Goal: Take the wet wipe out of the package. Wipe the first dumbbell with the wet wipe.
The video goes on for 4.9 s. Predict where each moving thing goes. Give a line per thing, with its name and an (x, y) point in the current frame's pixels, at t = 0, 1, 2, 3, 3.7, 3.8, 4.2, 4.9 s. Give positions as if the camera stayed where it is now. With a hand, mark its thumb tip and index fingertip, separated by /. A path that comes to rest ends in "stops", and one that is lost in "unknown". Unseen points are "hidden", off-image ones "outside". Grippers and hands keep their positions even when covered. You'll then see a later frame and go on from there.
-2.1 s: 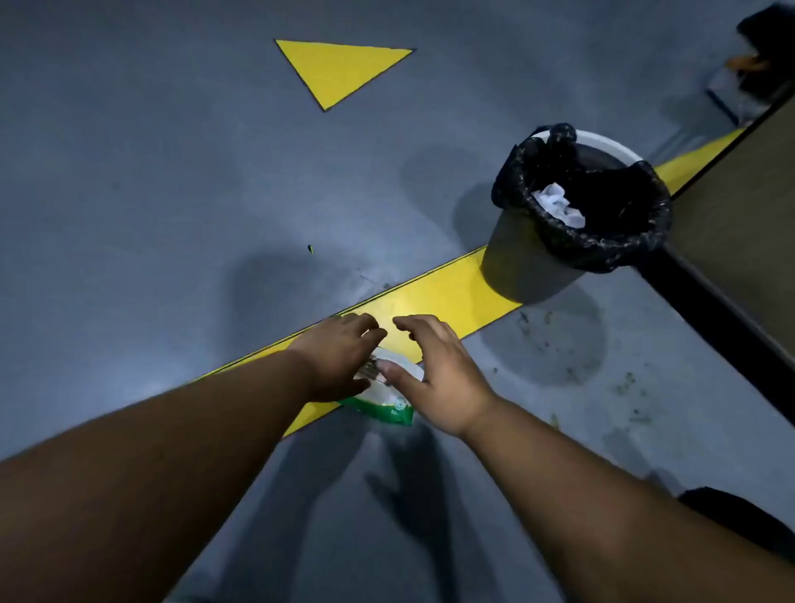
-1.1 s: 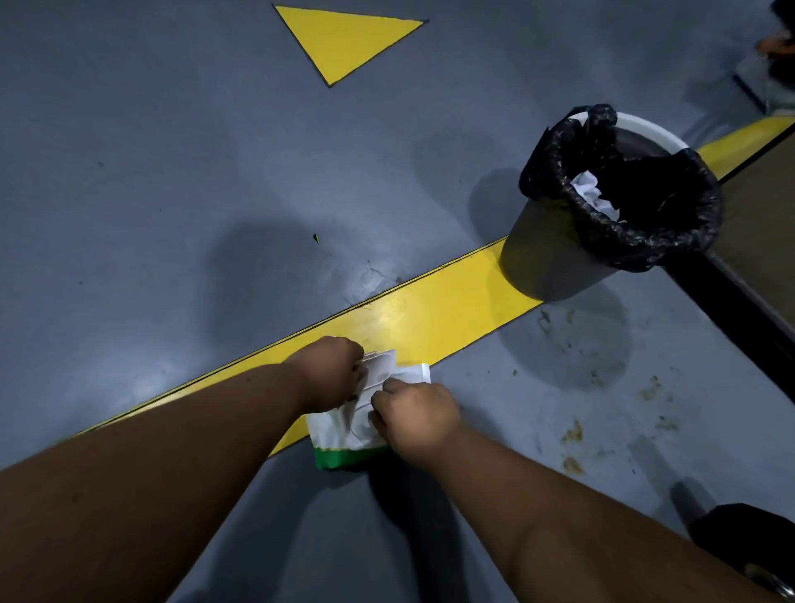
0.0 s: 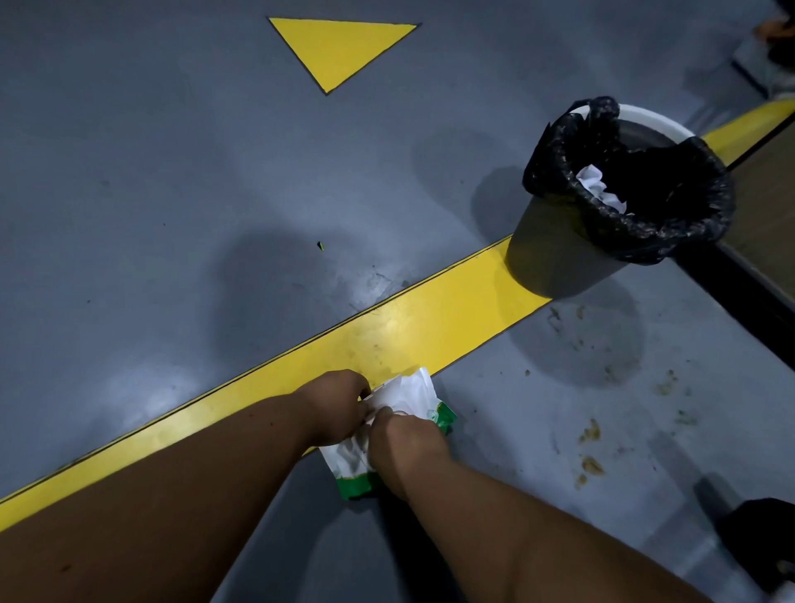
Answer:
green and white wet wipe package: (383, 429) (426, 453) hidden (446, 450) stops
left hand: (371, 399)/(363, 399) (412, 414)/(408, 402) unknown
right hand: (381, 432)/(382, 420) (486, 377)/(519, 391) unknown

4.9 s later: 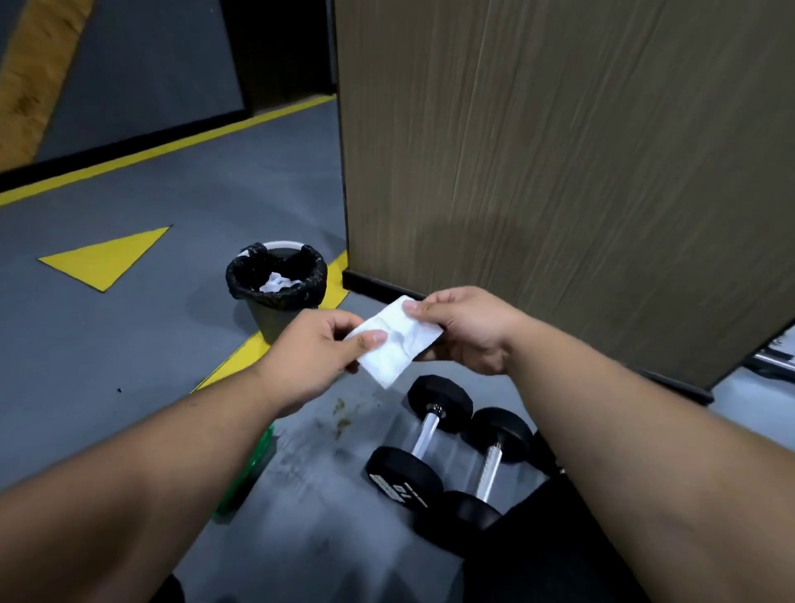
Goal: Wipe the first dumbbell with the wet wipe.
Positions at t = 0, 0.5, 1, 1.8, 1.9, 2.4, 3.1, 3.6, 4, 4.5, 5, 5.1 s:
white wet wipe: (394, 339) (481, 364) (411, 378) (404, 438) (415, 418) (417, 416) (414, 426) (416, 418) (412, 424) (399, 436) (403, 418) (404, 407)
black dumbbell with chrome handle: (424, 438) (424, 438) (410, 438) (411, 434) (410, 437) (410, 438) (413, 436) (414, 433) (412, 434) (410, 429) (402, 425) (399, 425)
left hand: (382, 331)/(377, 348) (416, 433)/(394, 412) (419, 474)/(361, 431) (417, 473)/(363, 433) (417, 473)/(363, 433) (416, 474)/(364, 433) (429, 479)/(400, 441) (421, 488)/(411, 459) (414, 485)/(407, 459) (409, 482)/(402, 458) (397, 471)/(393, 450) (390, 467)/(389, 447)
right hand: (401, 308)/(412, 320) (489, 348)/(491, 353) (418, 391)/(415, 388) (424, 464)/(394, 447) (443, 447)/(407, 419) (454, 439)/(409, 414) (444, 455)/(403, 422) (423, 451)/(398, 427) (435, 456)/(403, 428) (428, 470)/(392, 442) (432, 442)/(395, 415) (435, 439)/(395, 409)

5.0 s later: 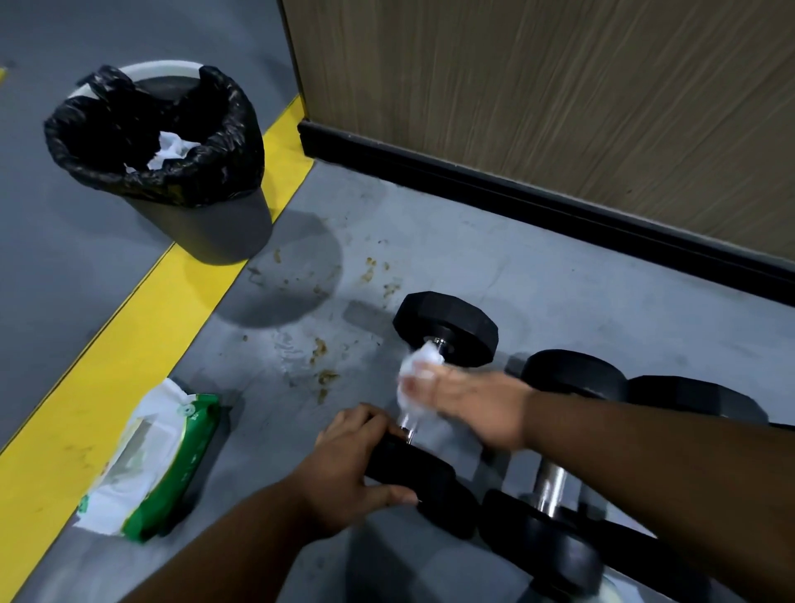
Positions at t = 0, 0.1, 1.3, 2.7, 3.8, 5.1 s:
white wet wipe: (419, 375) (419, 357) (413, 354) (384, 390) (369, 381) (385, 346)
black dumbbell with chrome handle: (419, 390) (414, 391) (408, 386) (402, 374) (384, 367) (377, 371)
left hand: (421, 501)/(408, 438) (408, 496)/(402, 437) (424, 497)/(418, 438) (402, 482)/(396, 436) (393, 484)/(378, 426) (388, 473)/(372, 429)
right hand: (467, 409)/(405, 374) (472, 404)/(405, 363) (457, 401)/(398, 353) (439, 423)/(374, 394) (418, 442)/(358, 407) (435, 401)/(371, 352)

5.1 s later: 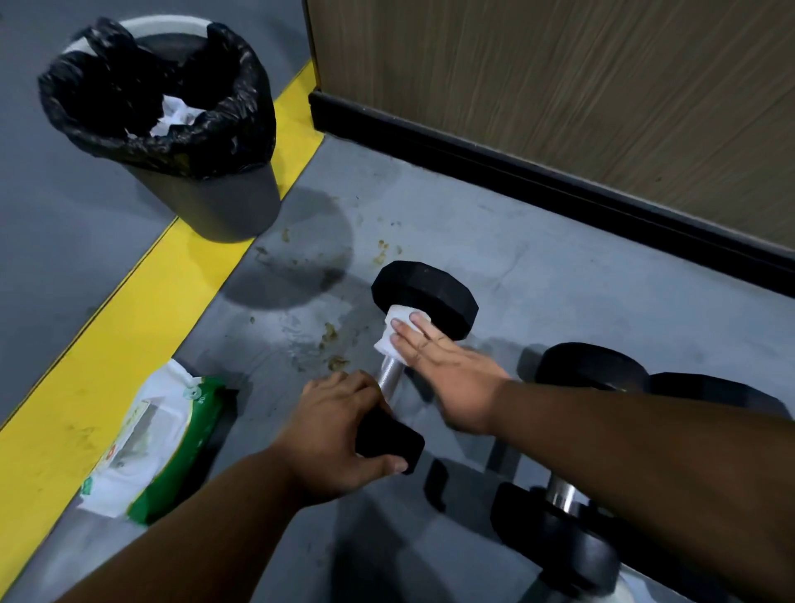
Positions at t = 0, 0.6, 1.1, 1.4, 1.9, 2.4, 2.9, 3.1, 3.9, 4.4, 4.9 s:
white wet wipe: (400, 333) (360, 361) (369, 323) (351, 358) (375, 318) (361, 345) (365, 339) (364, 342) (345, 355) (337, 331) (346, 320)
black dumbbell with chrome handle: (394, 359) (380, 345) (366, 347) (372, 340) (368, 345) (372, 342) (369, 346) (368, 343) (362, 339) (338, 336) (341, 334)
left hand: (405, 465)/(387, 418) (363, 438)/(350, 401) (383, 450)/(357, 401) (383, 447)/(359, 402) (384, 450)/(355, 405) (383, 449)/(357, 402) (382, 447)/(354, 402) (380, 449)/(354, 403) (367, 441)/(342, 395) (325, 408)/(308, 376) (344, 395)/(331, 390)
right hand: (449, 391)/(386, 339) (414, 405)/(353, 371) (413, 367)/(357, 319) (409, 395)/(345, 357) (429, 367)/(369, 316) (406, 411)/(347, 364) (420, 380)/(353, 344) (409, 406)/(351, 357) (389, 416)/(332, 376) (392, 366)/(333, 320) (384, 380)/(332, 328)

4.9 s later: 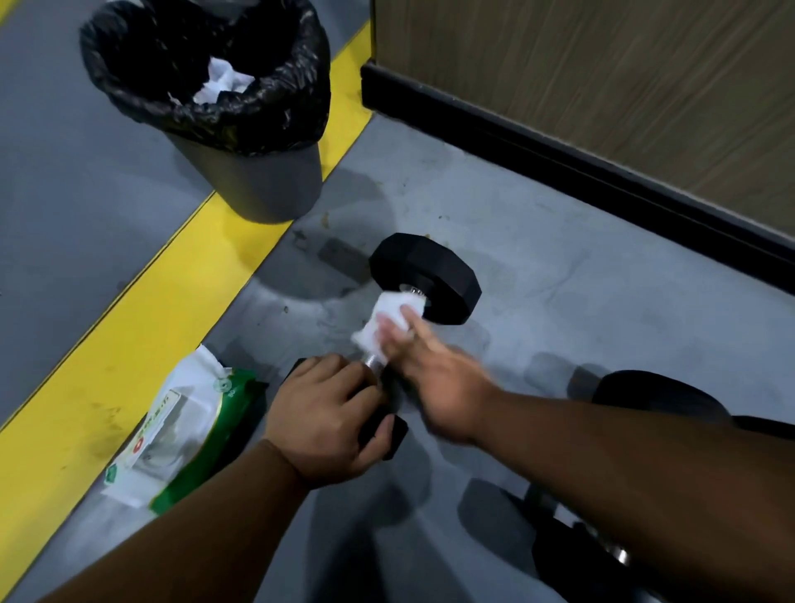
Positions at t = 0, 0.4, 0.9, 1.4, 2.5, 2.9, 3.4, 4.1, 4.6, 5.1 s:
white wet wipe: (389, 322) (380, 338) (371, 344) (393, 315) (391, 315) (381, 331) (378, 336) (366, 344) (384, 311) (360, 335)
black dumbbell with chrome handle: (388, 341) (389, 336) (390, 332) (387, 334) (384, 334) (387, 333) (387, 332) (389, 330) (383, 333) (376, 323)
left hand: (388, 409)/(372, 401) (385, 407)/(371, 399) (383, 406)/(371, 395) (382, 406)/(367, 399) (379, 404)/(366, 396) (380, 404)/(368, 396) (381, 404)/(367, 394) (379, 403)/(365, 394) (373, 400)/(360, 391) (341, 373)/(334, 373)
right hand: (424, 389)/(374, 330) (419, 408)/(367, 350) (426, 387)/(370, 339) (424, 382)/(377, 321) (417, 393)/(366, 343) (414, 401)/(363, 358) (421, 374)/(362, 343) (424, 384)/(368, 343) (425, 368)/(379, 311) (400, 394)/(338, 350)

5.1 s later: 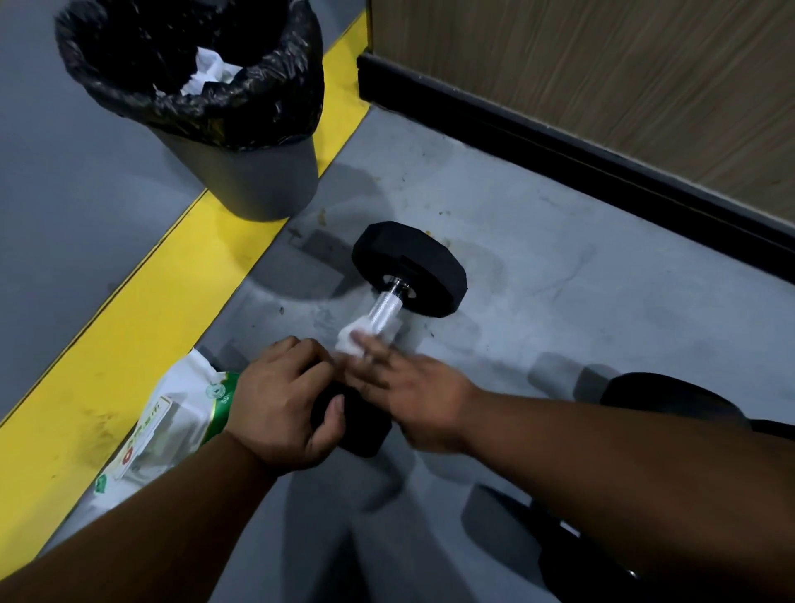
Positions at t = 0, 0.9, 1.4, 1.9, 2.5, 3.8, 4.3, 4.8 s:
white wet wipe: (358, 337) (353, 308) (365, 301) (349, 326) (358, 313) (368, 292) (355, 324) (346, 329)
black dumbbell with chrome handle: (374, 326) (355, 321) (352, 322) (359, 318) (362, 318) (357, 321) (358, 318) (355, 315)
left hand: (337, 379)/(331, 378) (351, 387)/(330, 384) (351, 387)/(334, 386) (351, 386)/(336, 383) (350, 389)/(334, 387) (349, 386)/(335, 385) (350, 386)/(334, 386) (341, 383)/(327, 381)
right hand: (400, 398)/(335, 353) (401, 352)/(335, 304) (395, 383)/(344, 326) (365, 389)/(328, 348) (358, 388)/(324, 329) (399, 365)/(354, 299) (385, 406)/(328, 345) (379, 403)/(318, 354)

